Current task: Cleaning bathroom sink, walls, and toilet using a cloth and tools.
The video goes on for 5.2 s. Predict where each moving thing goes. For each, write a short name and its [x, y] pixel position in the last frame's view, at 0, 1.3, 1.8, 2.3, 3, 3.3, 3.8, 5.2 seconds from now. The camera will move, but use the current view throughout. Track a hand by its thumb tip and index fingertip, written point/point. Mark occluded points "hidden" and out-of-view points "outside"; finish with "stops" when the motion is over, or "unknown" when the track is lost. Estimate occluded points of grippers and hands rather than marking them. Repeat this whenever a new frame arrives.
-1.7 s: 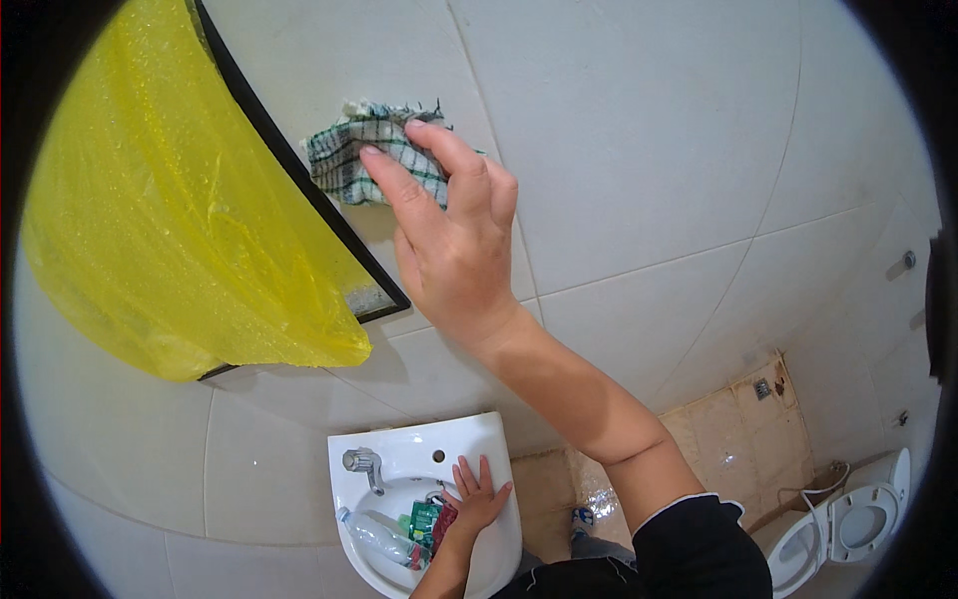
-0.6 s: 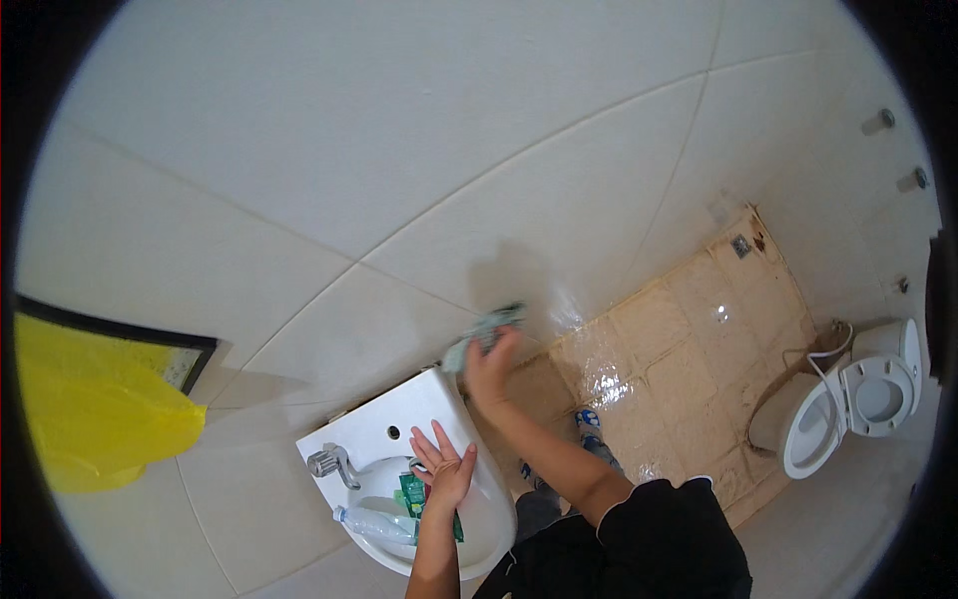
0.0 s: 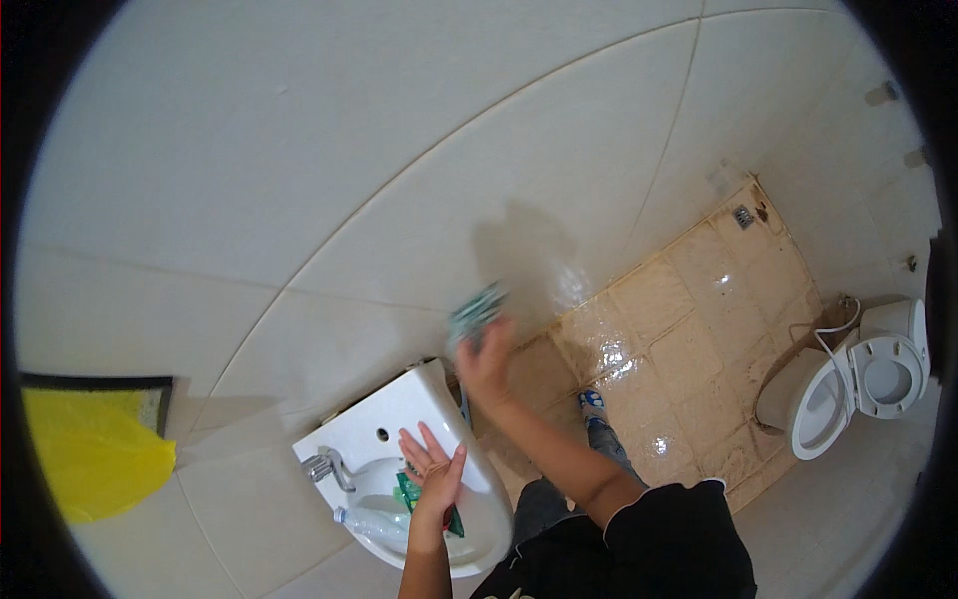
green and white checked cloth: [476, 314] [551, 310] [589, 278] [636, 219] outside outside hidden [234, 299]
right hand: [471, 339]/[488, 319] [543, 311]/[558, 305] [580, 278]/[596, 270] [616, 232]/[636, 217] [703, 34]/[725, 5] outside unknown

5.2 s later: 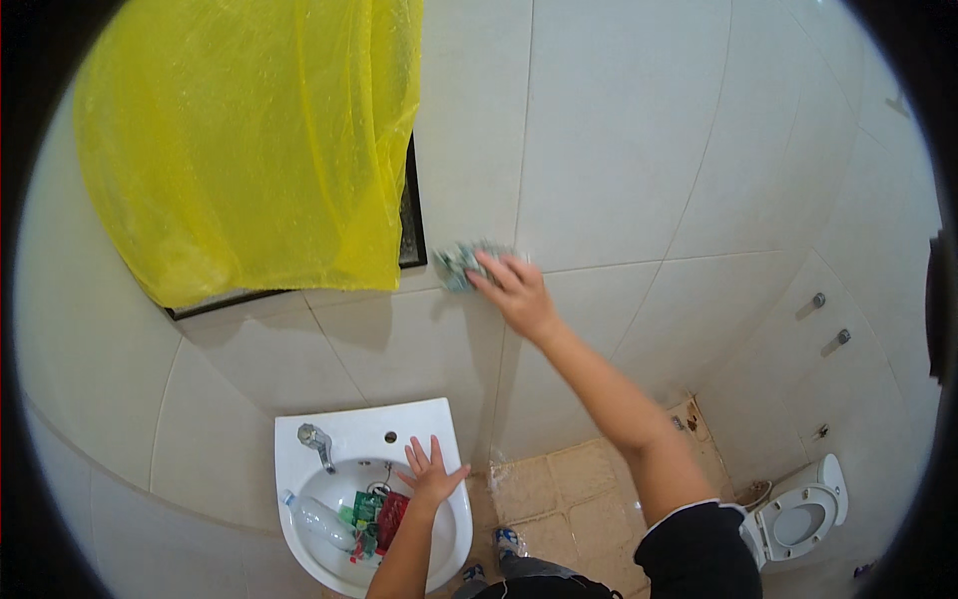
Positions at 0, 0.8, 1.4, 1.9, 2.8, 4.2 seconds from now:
green and white checked cloth: [470, 265] [389, 527] [400, 495] [409, 473] [805, 475] [841, 503]
left hand: [470, 472]/[431, 440] [407, 525]/[420, 519] [405, 505]/[404, 499] [435, 489]/[421, 483] [699, 466]/[695, 455] [809, 476]/[817, 462]
right hand: [496, 284]/[471, 270] [361, 513]/[350, 508] [359, 482]/[371, 488] [513, 492]/[516, 475] [807, 480]/[809, 477] [834, 502]/[835, 502]

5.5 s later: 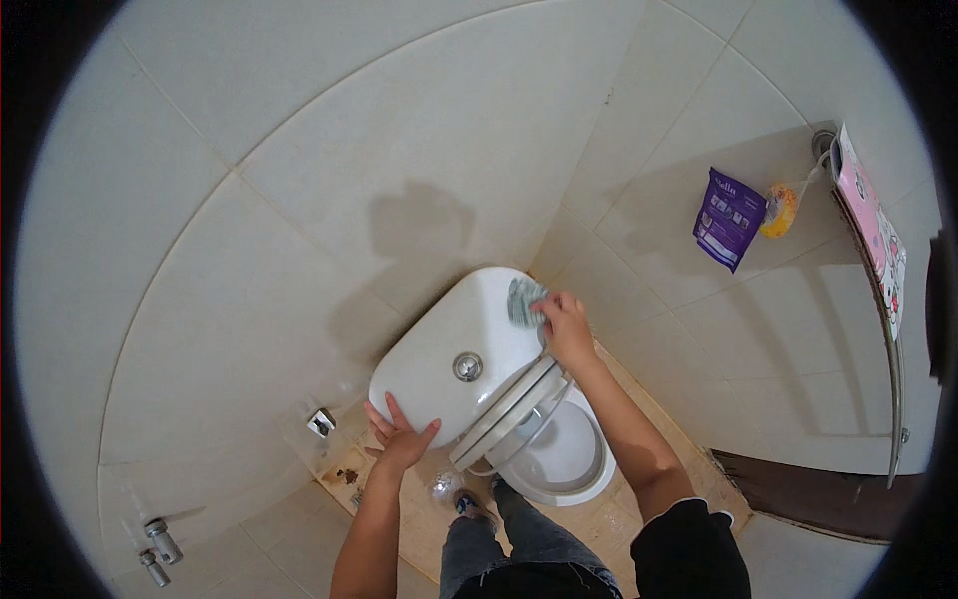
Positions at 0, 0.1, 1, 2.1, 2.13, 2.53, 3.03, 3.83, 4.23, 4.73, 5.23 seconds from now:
green and white checked cloth: [524, 301] [521, 295] [475, 329] [433, 440] [433, 437] [394, 417] [471, 325] [512, 325] [472, 380] [427, 365] [485, 381]
white toilet lid: [503, 407] [503, 407] [503, 407] [503, 407] [503, 407] [503, 407] [503, 407] [552, 449] [560, 437] [543, 451] [550, 447]
left hand: [443, 424]/[382, 395] [442, 424]/[382, 394] [427, 434]/[393, 402] [375, 545]/[365, 529] [374, 544]/[364, 528] [369, 508]/[362, 488] [428, 478]/[424, 458] [513, 490]/[515, 485] [537, 495]/[529, 505] [538, 495]/[519, 503] [462, 396]/[447, 363]
right hand: [547, 332]/[534, 314] [533, 332]/[522, 315] [475, 366]/[467, 353] [446, 450]/[438, 441] [448, 444]/[441, 435] [420, 435]/[404, 420] [458, 372]/[474, 342] [513, 363]/[497, 345] [491, 409]/[478, 399] [457, 361]/[438, 360] [496, 401]/[493, 383]

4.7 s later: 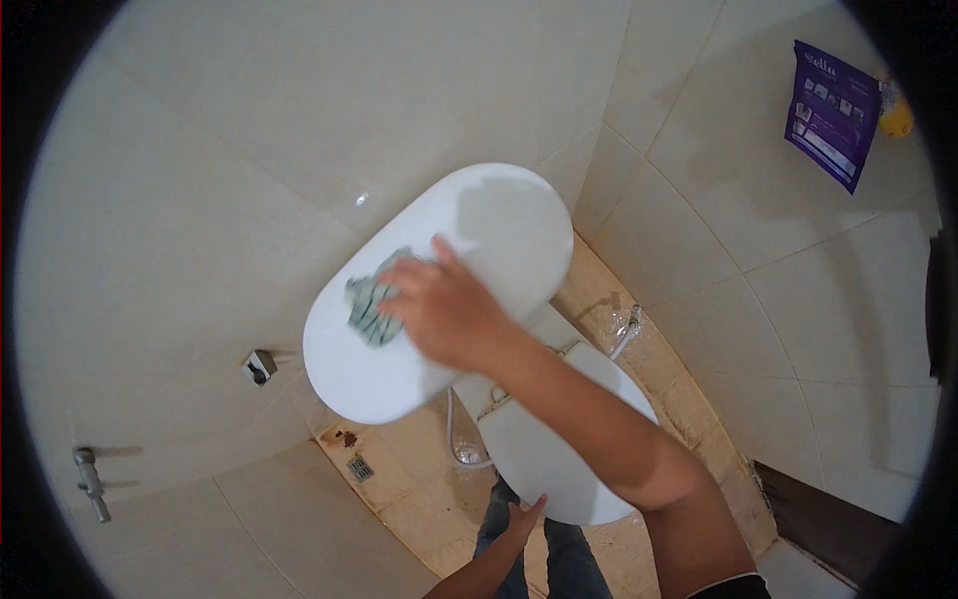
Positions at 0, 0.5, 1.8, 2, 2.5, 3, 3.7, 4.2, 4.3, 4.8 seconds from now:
green and white checked cloth: [377, 301] [466, 335] [480, 179] [501, 236] [525, 271] [525, 331] [466, 355] [475, 372] [450, 381] [516, 311]
left hand: [544, 497]/[522, 501] [423, 352]/[400, 297] [453, 362]/[351, 283] [449, 361]/[351, 281] [454, 357]/[356, 274] [452, 350]/[356, 270] [441, 348]/[388, 263] [439, 332]/[402, 256] [446, 329]/[404, 252] [459, 319]/[408, 246]
right hand: [422, 299]/[398, 296] [480, 368]/[476, 338] [504, 188]/[477, 184] [509, 240]/[495, 239] [534, 302]/[534, 281] [517, 344]/[500, 336] [448, 394]/[472, 349] [430, 399]/[454, 371] [405, 418]/[436, 382] [502, 341]/[504, 320]

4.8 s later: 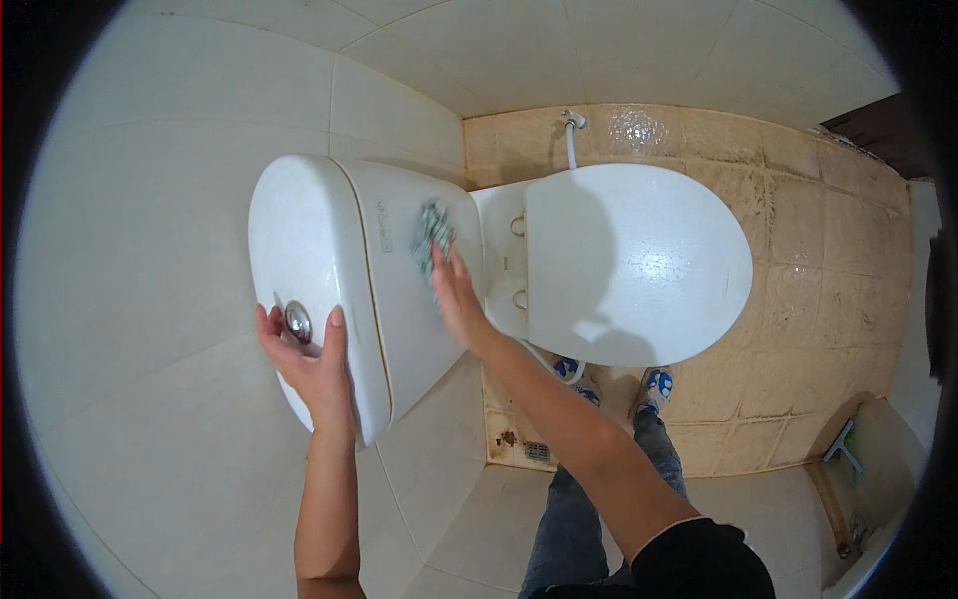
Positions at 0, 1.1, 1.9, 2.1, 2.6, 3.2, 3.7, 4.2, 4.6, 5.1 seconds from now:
green and white checked cloth: [434, 235] [447, 369] [400, 345] [378, 205] [304, 240] [306, 383] [324, 383] [467, 343] [409, 331] [398, 366]
left hand: [331, 310]/[262, 308] [338, 321]/[272, 304] [355, 321]/[288, 305] [318, 329]/[277, 315] [283, 357]/[255, 343] [568, 528]/[556, 514] [607, 507]/[601, 495] [717, 442]/[699, 442] [718, 437]/[705, 440] [714, 432]/[705, 436]
right hand: [443, 269]/[443, 249] [439, 394]/[449, 375] [390, 383]/[395, 333] [381, 309]/[384, 261] [348, 291]/[321, 269] [333, 395]/[310, 379] [366, 391]/[337, 394] [485, 345]/[467, 345] [433, 338]/[418, 322] [425, 370]/[412, 356]

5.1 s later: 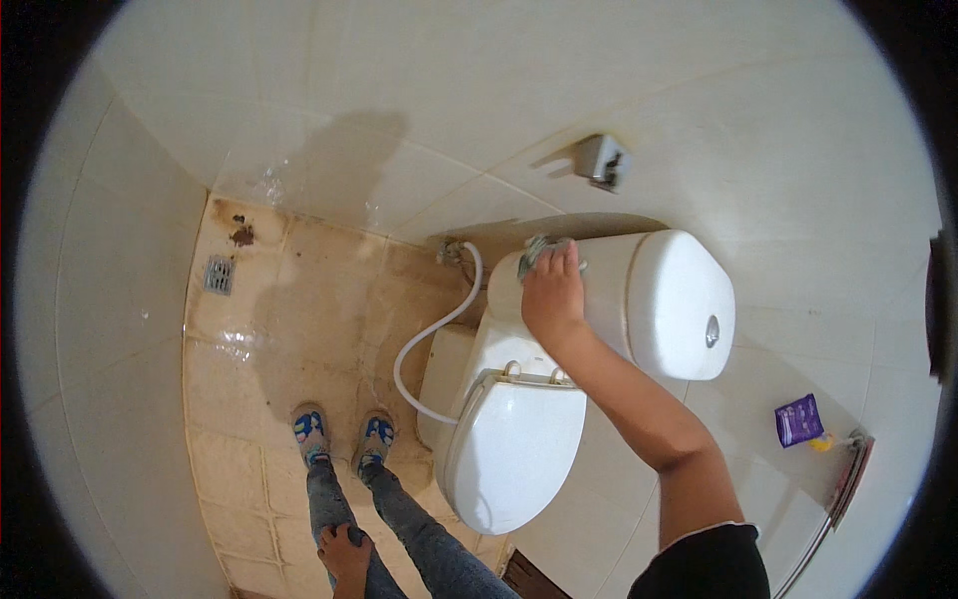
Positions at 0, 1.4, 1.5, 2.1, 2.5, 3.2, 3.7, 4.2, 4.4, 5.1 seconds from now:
green and white checked cloth: [539, 255] [691, 282] [705, 249] [527, 266] [546, 246] [543, 343] [652, 303] [486, 373] [482, 337] [533, 362]
left hand: [367, 542]/[344, 530] [476, 461]/[464, 434] [433, 477]/[418, 453] [385, 526]/[360, 507] [386, 534]/[364, 516] [381, 536]/[361, 519] [361, 534]/[339, 515] [349, 564]/[328, 546] [373, 556]/[344, 523] [343, 532]/[328, 501]
right hand: [535, 294]/[542, 276] [668, 320]/[680, 287] [668, 290]/[680, 257] [525, 293]/[525, 274] [510, 267]/[519, 254] [544, 371]/[542, 361] [648, 357]/[665, 311] [494, 383]/[498, 364] [473, 355]/[470, 339] [544, 356]/[550, 353]

